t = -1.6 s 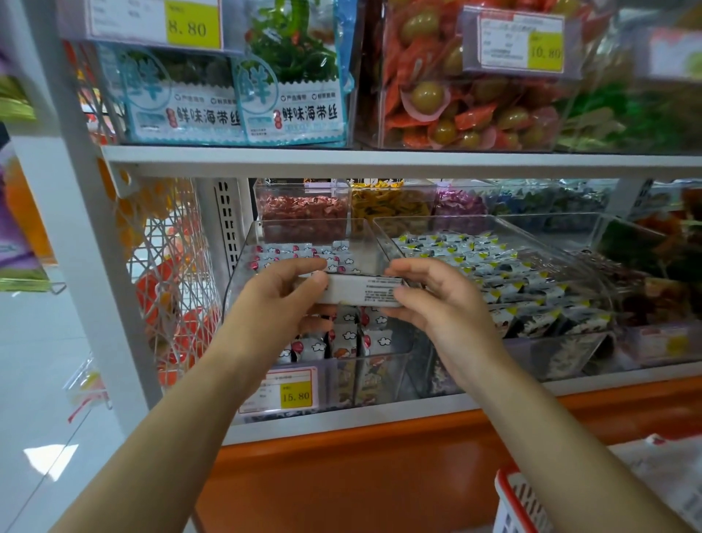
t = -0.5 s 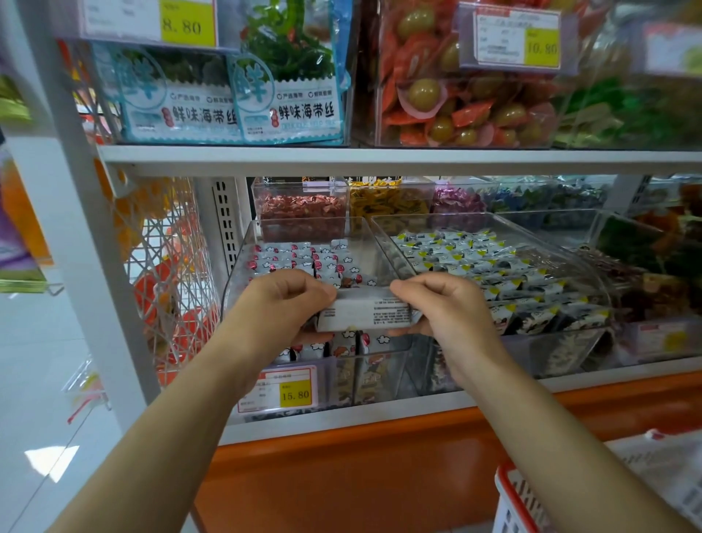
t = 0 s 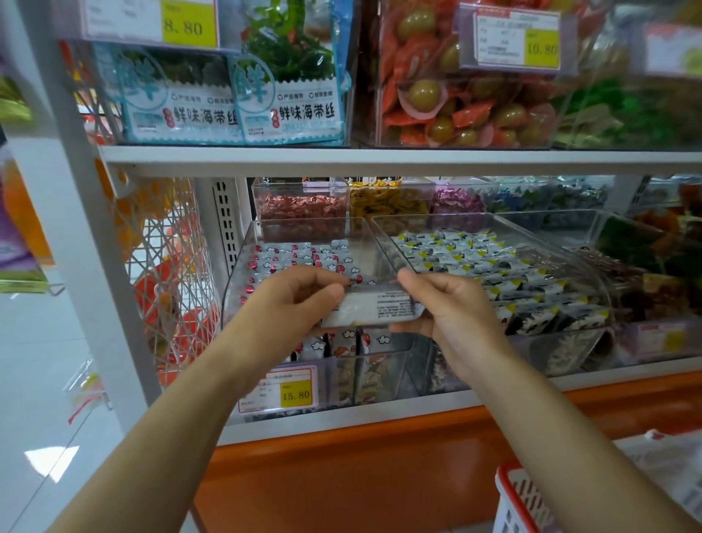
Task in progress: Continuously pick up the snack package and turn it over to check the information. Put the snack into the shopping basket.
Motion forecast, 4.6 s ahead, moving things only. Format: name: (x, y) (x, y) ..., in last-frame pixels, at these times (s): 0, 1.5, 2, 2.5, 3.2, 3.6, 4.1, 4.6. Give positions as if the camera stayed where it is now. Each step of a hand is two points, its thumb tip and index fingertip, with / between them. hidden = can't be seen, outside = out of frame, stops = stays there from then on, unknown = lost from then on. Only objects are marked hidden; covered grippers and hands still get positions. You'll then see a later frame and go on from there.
small cartoon-printed snack packet: hidden hidden hidden (327, 244) (351, 292) (353, 305) (441, 312) (652, 496)
left hand: (336, 284)/(353, 287) (323, 272)/(322, 254) (320, 273)/(316, 254) (346, 277)/(319, 221) (371, 289)/(369, 270) (359, 265)/(386, 258) (428, 296)/(426, 232) (664, 416)/(647, 360)
right hand: (398, 273)/(387, 290) (325, 249)/(319, 258) (323, 239)/(329, 234) (375, 216)/(373, 218) (376, 268)/(372, 265) (375, 275)/(372, 268) (433, 290)/(438, 287) (669, 459)/(676, 470)

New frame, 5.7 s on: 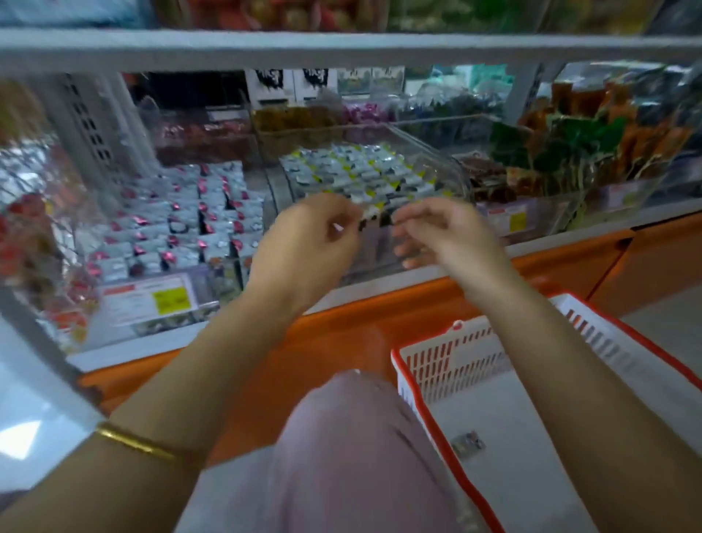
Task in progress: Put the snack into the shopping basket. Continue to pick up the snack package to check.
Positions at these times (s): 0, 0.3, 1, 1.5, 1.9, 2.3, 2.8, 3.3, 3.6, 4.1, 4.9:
small cartoon-printed snack packet: hidden hidden (199, 225) (179, 163) (161, 167) (172, 167) (168, 176) (175, 194) (167, 191) (156, 167) (211, 193)
left hand: (349, 218)/(363, 209) (204, 210)/(216, 206) (206, 212)/(212, 192) (162, 175)/(191, 197) (134, 182)/(160, 207) (151, 182)/(174, 189) (171, 185)/(185, 166) (174, 194)/(186, 204) (169, 184)/(183, 196) (173, 181)/(185, 175) (220, 232)/(245, 220)
right hand: (407, 220)/(395, 216) (248, 196)/(233, 197) (224, 199)/(224, 200) (273, 154)/(269, 170) (260, 178)/(253, 172) (269, 163)/(248, 156) (241, 174)/(233, 170) (246, 177)/(240, 189) (241, 177)/(237, 187) (241, 172)/(230, 159) (234, 187)/(248, 175)

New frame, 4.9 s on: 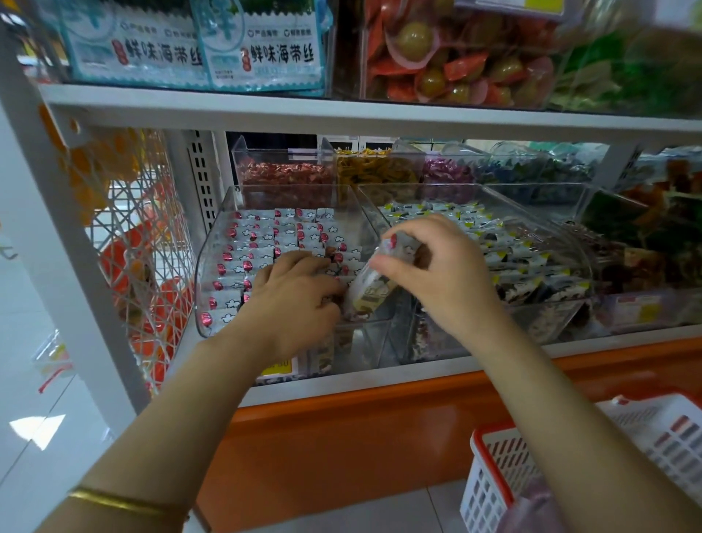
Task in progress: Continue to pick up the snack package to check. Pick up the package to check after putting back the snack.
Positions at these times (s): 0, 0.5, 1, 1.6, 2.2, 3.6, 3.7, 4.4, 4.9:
small cartoon-printed snack packet: (378, 277) (350, 332) stops
small cartoon-printed snack packet: hidden hidden (349, 274) (360, 246) (344, 241) (349, 277) (356, 272) (368, 244) (394, 246)
left hand: (338, 297)/(353, 281) (313, 293)/(338, 265) (299, 276)/(325, 252) (309, 240)/(320, 250) (292, 242)/(300, 245) (319, 255)/(321, 266) (330, 261)/(328, 255) (330, 232)/(342, 245) (354, 295)/(348, 292)
right hand: (368, 256)/(380, 244) (361, 270)/(342, 270) (339, 251)/(343, 249) (408, 228)/(403, 231) (398, 244)/(398, 229) (376, 248)/(372, 264) (381, 245)/(376, 265) (388, 242)/(385, 213) (395, 227)/(410, 204)

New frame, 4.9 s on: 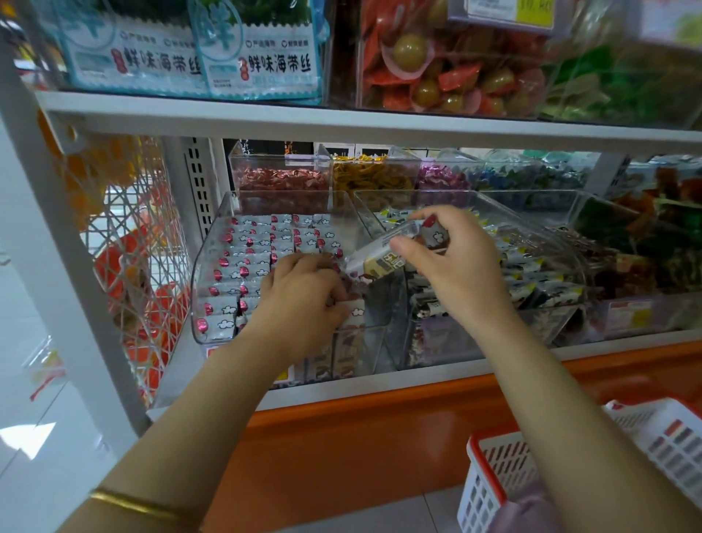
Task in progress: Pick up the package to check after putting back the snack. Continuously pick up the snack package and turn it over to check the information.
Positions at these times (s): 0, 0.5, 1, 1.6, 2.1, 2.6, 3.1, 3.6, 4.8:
small cartoon-printed snack packet: (389, 252) (355, 275) hidden hidden hidden hidden hidden hidden hidden
small cartoon-printed snack packet: hidden hidden hidden (345, 271) (370, 235) (322, 245) (329, 245) (335, 239) (353, 274)
left hand: (350, 301)/(344, 298) (332, 313)/(338, 298) (308, 298)/(320, 279) (295, 281)/(312, 270) (304, 243)/(311, 234) (265, 233)/(269, 255) (270, 235)/(268, 224) (285, 250)/(284, 243) (327, 265)/(326, 261)
right hand: (391, 233)/(406, 210) (326, 281)/(343, 245) (348, 250)/(331, 254) (341, 246)/(347, 244) (424, 206)/(420, 212) (381, 243)/(370, 239) (393, 241)/(387, 245) (391, 245)/(387, 238) (377, 243)/(384, 264)

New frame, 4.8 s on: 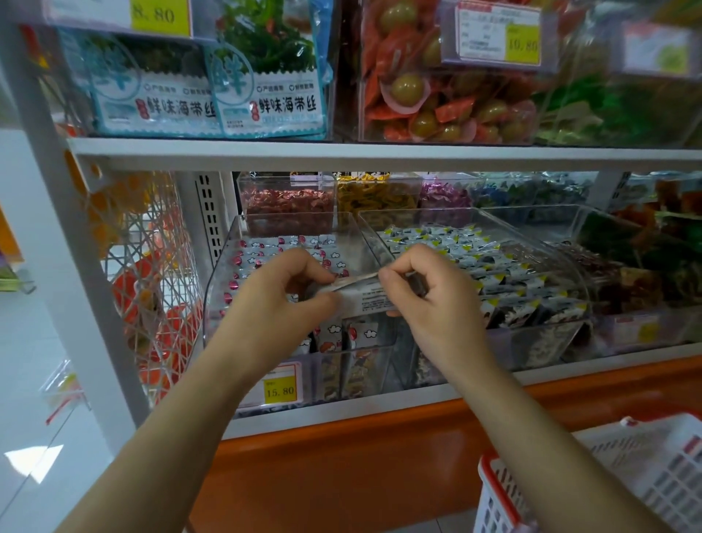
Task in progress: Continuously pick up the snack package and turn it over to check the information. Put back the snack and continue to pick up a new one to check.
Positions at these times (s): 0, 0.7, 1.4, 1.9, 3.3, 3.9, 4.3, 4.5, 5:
small cartoon-printed snack packet: (360, 297) (373, 280) (380, 265) (361, 283) hidden hidden hidden hidden hidden
small cartoon-printed snack packet: hidden hidden hidden hidden (376, 251) (358, 264) (340, 264) (341, 265) (356, 280)
left hand: (334, 288)/(333, 285) (357, 284)/(362, 267) (354, 305)/(351, 300) (343, 305)/(346, 300) (338, 291)/(341, 276) (309, 262)/(311, 271) (287, 258)/(293, 267) (290, 266)/(293, 268) (314, 276)/(308, 266)
right hand: (382, 267)/(389, 286) (400, 256)/(392, 250) (378, 252)/(385, 231) (342, 290)/(350, 265) (408, 216)/(411, 222) (405, 268)/(398, 260) (396, 276)/(389, 266) (392, 274)/(390, 262) (388, 269)/(379, 256)

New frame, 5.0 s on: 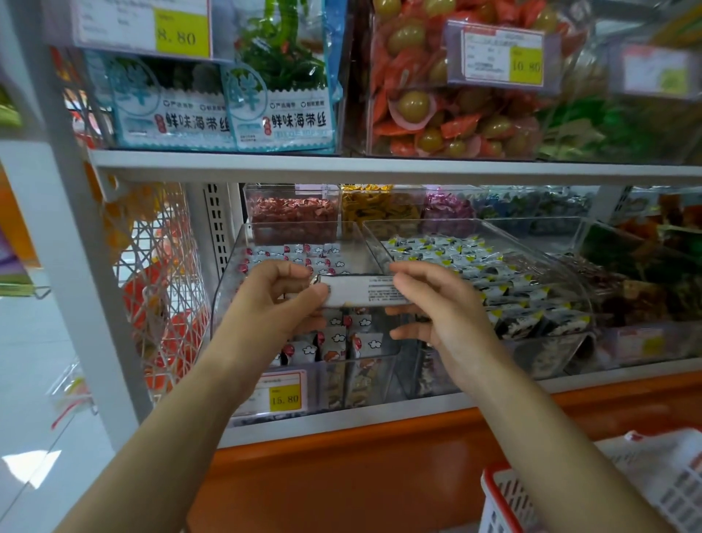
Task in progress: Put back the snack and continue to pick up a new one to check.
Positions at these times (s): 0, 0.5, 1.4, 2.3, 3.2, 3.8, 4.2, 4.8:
small cartoon-printed snack packet: (362, 290) (371, 315) (366, 312) (415, 254) (348, 279) hidden hidden hidden
small cartoon-printed snack packet: hidden hidden hidden hidden hidden hidden (351, 278) (366, 272)
left hand: (321, 285)/(314, 275) (347, 306)/(340, 312) (332, 301)/(337, 296) (364, 295)/(358, 296) (351, 309)/(349, 317) (315, 298)/(315, 305) (313, 294)/(313, 302) (318, 273)/(330, 278)
right hand: (393, 279)/(385, 266) (388, 280)/(384, 298) (387, 288)/(382, 303) (430, 248)/(435, 242) (333, 281)/(336, 256) (354, 261)/(345, 262) (349, 263)/(350, 268) (407, 251)/(407, 257)

